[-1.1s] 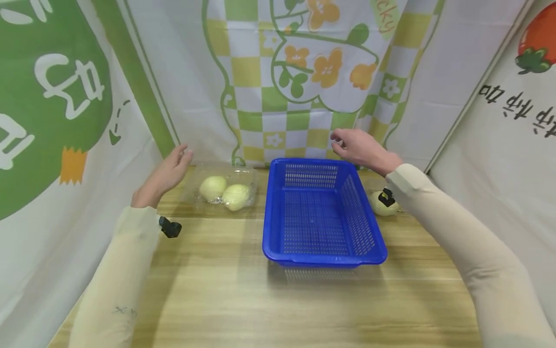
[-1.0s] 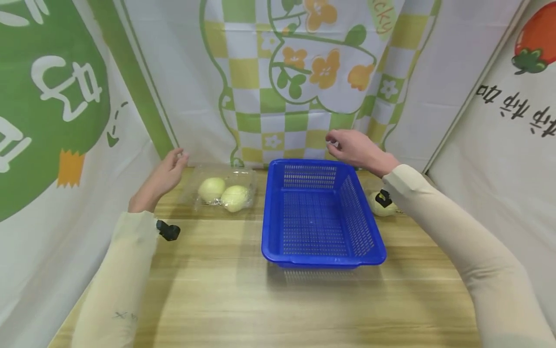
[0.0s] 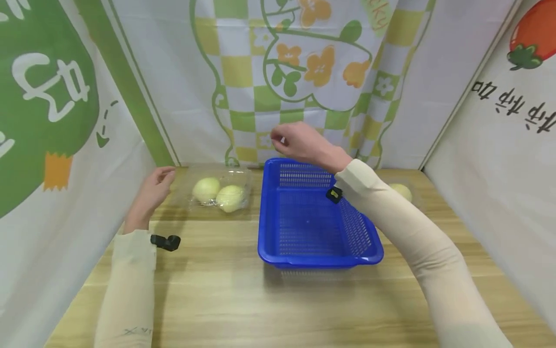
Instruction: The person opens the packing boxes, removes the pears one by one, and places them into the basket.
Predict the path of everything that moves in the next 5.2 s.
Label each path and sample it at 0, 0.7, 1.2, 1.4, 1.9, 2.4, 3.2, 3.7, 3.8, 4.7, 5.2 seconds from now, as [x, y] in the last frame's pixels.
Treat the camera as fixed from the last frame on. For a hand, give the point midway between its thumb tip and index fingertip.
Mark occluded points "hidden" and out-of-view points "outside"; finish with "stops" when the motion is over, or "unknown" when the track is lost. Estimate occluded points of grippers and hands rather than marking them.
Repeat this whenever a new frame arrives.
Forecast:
left hand: [167, 171] [165, 177] [166, 180] [168, 182] [173, 184] [175, 186] [176, 188] [175, 192] stops
right hand: [265, 144] [237, 161] [215, 173] [209, 180] [201, 195] [196, 198] [199, 204] [199, 207] [198, 207] [198, 210] [190, 205]

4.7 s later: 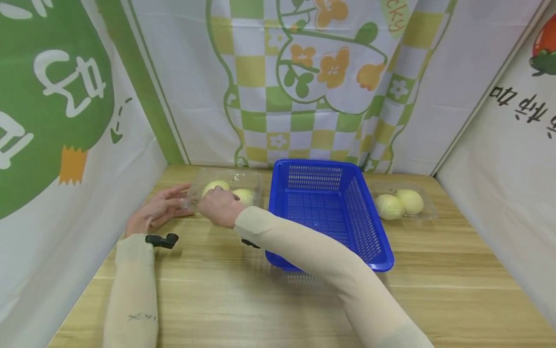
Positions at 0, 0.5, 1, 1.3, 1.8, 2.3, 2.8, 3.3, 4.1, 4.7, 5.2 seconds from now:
right hand: [207, 209] [199, 203] [211, 206] [211, 206] [209, 207] [211, 208] [215, 204] [210, 205] [213, 202] [212, 189] [213, 174]

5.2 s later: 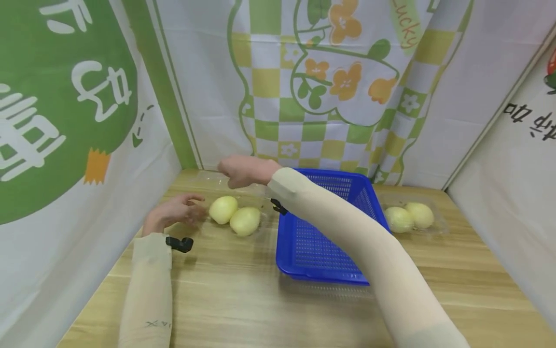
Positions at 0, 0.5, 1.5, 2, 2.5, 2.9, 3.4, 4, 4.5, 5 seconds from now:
left hand: [197, 204] [196, 212] [192, 216] [191, 216] [193, 208] [192, 204] [195, 200] [197, 195] [203, 190] [215, 193]
right hand: [227, 179] [237, 161] [264, 154] [274, 158] [293, 165] [306, 167] [325, 167] [341, 177] [349, 186] [352, 191]

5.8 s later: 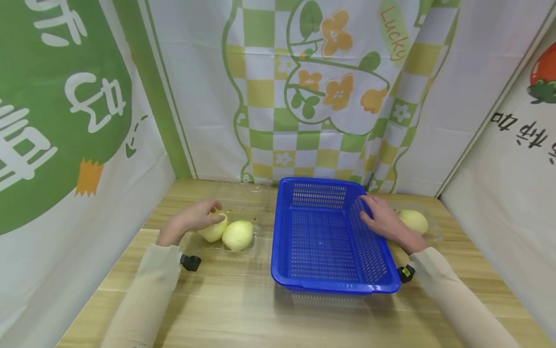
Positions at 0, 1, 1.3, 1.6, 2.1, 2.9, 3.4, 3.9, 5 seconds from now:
pale yellow pear: [214, 226] [219, 228] [220, 228] [218, 230] [217, 231] [213, 222] [220, 216] [230, 210] [252, 188]
left hand: [217, 213] [226, 222] [227, 220] [228, 219] [227, 220] [221, 211] [229, 205] [239, 199] [261, 178]

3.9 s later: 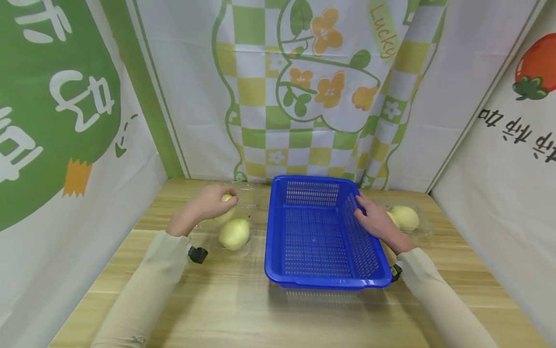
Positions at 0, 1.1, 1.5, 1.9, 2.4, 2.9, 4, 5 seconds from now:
pale yellow pear: [223, 209] [245, 186] [260, 181] [272, 180] [286, 181] [294, 182] [320, 202] [323, 213]
left hand: [232, 198] [253, 176] [267, 173] [278, 173] [293, 173] [298, 174] [324, 191] [324, 206]

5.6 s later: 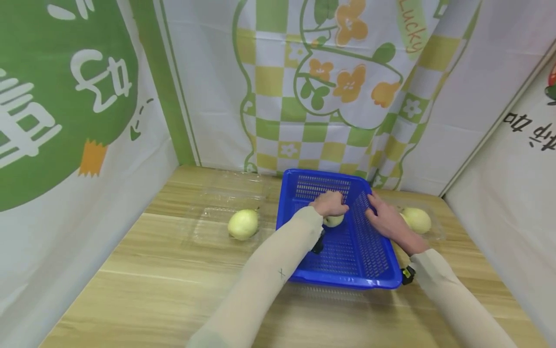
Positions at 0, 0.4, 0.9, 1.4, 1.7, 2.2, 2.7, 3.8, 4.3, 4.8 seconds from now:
left hand: [333, 207] [334, 207] [338, 200] [335, 195] [337, 190] [336, 178] [333, 170] [291, 180] [269, 189] [256, 197]

